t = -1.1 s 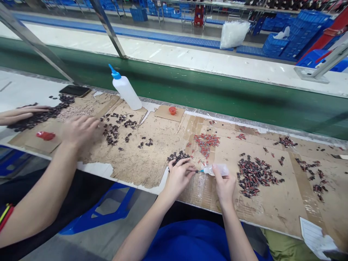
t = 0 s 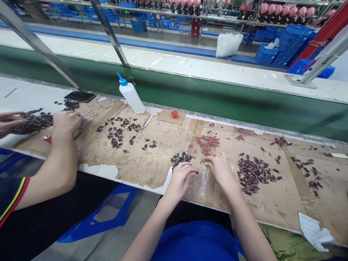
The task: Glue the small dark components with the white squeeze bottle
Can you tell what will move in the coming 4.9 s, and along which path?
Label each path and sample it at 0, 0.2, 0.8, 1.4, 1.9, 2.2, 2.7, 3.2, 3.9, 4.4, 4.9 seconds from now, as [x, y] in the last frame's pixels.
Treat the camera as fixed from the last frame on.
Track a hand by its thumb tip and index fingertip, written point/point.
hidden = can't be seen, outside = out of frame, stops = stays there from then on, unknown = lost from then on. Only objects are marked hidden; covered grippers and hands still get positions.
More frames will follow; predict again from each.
small white squeeze bottle with blue tip: [231, 167] [231, 167] [231, 167] [231, 167] [231, 167] [231, 167] [231, 167] [232, 171] [222, 169] stops
left hand: [193, 171]/[199, 172] [191, 169]/[196, 168] [194, 170]/[199, 170] [198, 174]/[201, 172] [196, 174]/[200, 173] [198, 174]/[202, 173] [188, 157]/[193, 154] [192, 162]/[196, 163] [196, 172]/[200, 170] stops
right hand: [206, 161]/[203, 162] [204, 162]/[202, 164] [199, 168]/[200, 167] [200, 172]/[202, 170] [203, 173]/[201, 170] [203, 173]/[200, 172] [242, 167]/[248, 166] [220, 166]/[221, 167] [214, 165]/[213, 173] stops

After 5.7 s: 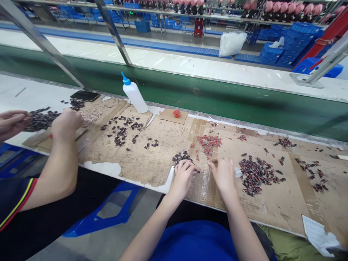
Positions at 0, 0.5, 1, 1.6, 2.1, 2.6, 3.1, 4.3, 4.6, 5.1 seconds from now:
small white squeeze bottle with blue tip: [237, 173] [237, 173] [237, 173] [237, 173] [237, 173] [237, 173] [237, 173] [247, 179] [234, 174] [222, 171]
small dark component: [198, 171] [197, 166] [199, 171] [199, 173] [204, 174] [205, 174] [206, 174] hidden hidden hidden
left hand: [193, 170]/[200, 172] [194, 167]/[199, 165] [197, 172]/[201, 171] [198, 174]/[202, 175] [201, 175]/[205, 174] [201, 174]/[206, 174] [203, 176]/[207, 177] [193, 164]/[196, 166] [197, 173]/[200, 172] [196, 173]/[199, 174]
right hand: [210, 161]/[211, 163] [206, 164]/[204, 166] [207, 174]/[199, 174] [205, 178]/[196, 177] [205, 175]/[203, 174] [206, 177]/[204, 176] [207, 177]/[204, 177] [249, 179]/[244, 176] [237, 171]/[233, 172] [219, 167]/[219, 174]

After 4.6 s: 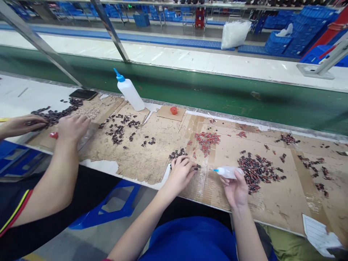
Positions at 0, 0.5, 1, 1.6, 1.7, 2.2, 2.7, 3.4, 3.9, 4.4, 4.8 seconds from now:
small white squeeze bottle with blue tip: [229, 173] [217, 169] [214, 169] [214, 169] [214, 169] [221, 169] [226, 166] [232, 163] stops
small dark component: [198, 167] [198, 167] [198, 167] [197, 167] [197, 167] [198, 166] [198, 166] [189, 159] [195, 160] [196, 161] [197, 164]
left hand: [194, 170]/[197, 169] [193, 170]/[197, 172] [193, 171]/[196, 172] [193, 171]/[196, 173] [193, 170]/[196, 173] [192, 171]/[196, 173] [193, 170]/[197, 171] [185, 161]/[190, 159] [192, 164]/[195, 161] [193, 165]/[196, 162] [194, 166]/[196, 164]
right hand: [234, 169]/[230, 170] [215, 165]/[216, 172] [212, 166]/[212, 172] [212, 166]/[211, 171] [212, 166]/[211, 171] [222, 166]/[221, 170] [216, 154]/[217, 155] [207, 160]/[202, 163] [201, 159]/[198, 158] [198, 162]/[195, 161] [198, 164]/[195, 163]

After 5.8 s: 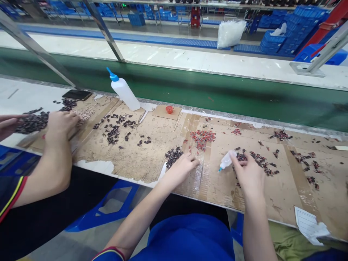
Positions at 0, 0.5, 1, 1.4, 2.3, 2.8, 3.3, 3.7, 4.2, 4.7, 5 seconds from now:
small white squeeze bottle with blue tip: [227, 160] [226, 158] [210, 164] [206, 162] [206, 162] [222, 162] [226, 163] stops
small dark component: hidden hidden [192, 165] [192, 165] [192, 165] [192, 164] [188, 162] [186, 159] [187, 160] [188, 162] [196, 163]
left hand: [194, 166]/[199, 167] [190, 163]/[195, 164] [188, 166]/[192, 163] [189, 166]/[192, 164] [189, 167]/[191, 165] [188, 165]/[193, 165] [183, 163]/[188, 163] [182, 160]/[187, 159] [184, 162]/[188, 162] [186, 164]/[190, 162] [194, 165]/[197, 161]
right hand: [232, 155]/[239, 156] [222, 153]/[223, 160] [206, 159]/[208, 166] [205, 158]/[206, 165] [206, 159]/[207, 165] [220, 157]/[226, 158] [198, 153]/[200, 153] [189, 159]/[187, 158] [188, 162]/[186, 162] [190, 164]/[187, 163] [197, 166]/[195, 165]

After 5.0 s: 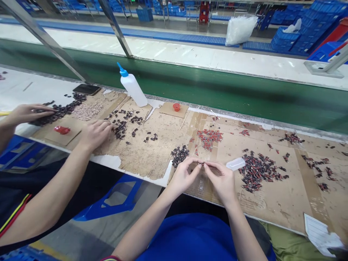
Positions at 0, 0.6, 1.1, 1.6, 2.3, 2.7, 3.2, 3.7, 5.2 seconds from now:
small white squeeze bottle with blue tip: [235, 165] [235, 165] [228, 166] [226, 164] [218, 165] [215, 166] [217, 165] [215, 166] [227, 172]
small dark component: hidden hidden [198, 170] [198, 169] [198, 167] [197, 168] [198, 168] [198, 168] [184, 163]
left hand: [200, 165]/[204, 161] [190, 171]/[200, 172] [196, 170]/[196, 171] [195, 169]/[198, 168] [195, 168]/[197, 169] [195, 168]/[197, 170] [195, 168]/[197, 170] [195, 168]/[197, 170] [181, 163]/[184, 162]
right hand: [204, 166]/[201, 165] [238, 160]/[246, 160] [227, 161]/[227, 159] [233, 159]/[222, 163] [215, 162]/[216, 170] [212, 163]/[211, 166] [215, 163]/[215, 168] [213, 163]/[212, 166] [198, 153]/[194, 155]

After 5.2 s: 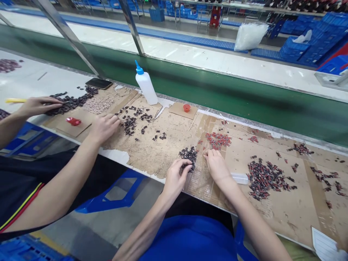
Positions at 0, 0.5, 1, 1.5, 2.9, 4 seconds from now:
small white squeeze bottle with blue tip: [239, 178] [239, 178] [239, 178] [239, 178] [236, 177] [234, 173]
small dark component: [192, 165] [200, 164] [201, 166] [203, 166] hidden hidden
left hand: [189, 165]/[192, 164] [197, 167]/[199, 165] [198, 167]/[200, 167] [201, 168]/[203, 167] [196, 153]/[197, 156] [206, 171]/[210, 169]
right hand: [206, 156]/[202, 158] [202, 163]/[200, 161] [201, 165]/[200, 165] [205, 166]/[201, 166] [231, 178]/[232, 173] [229, 169]/[227, 174]

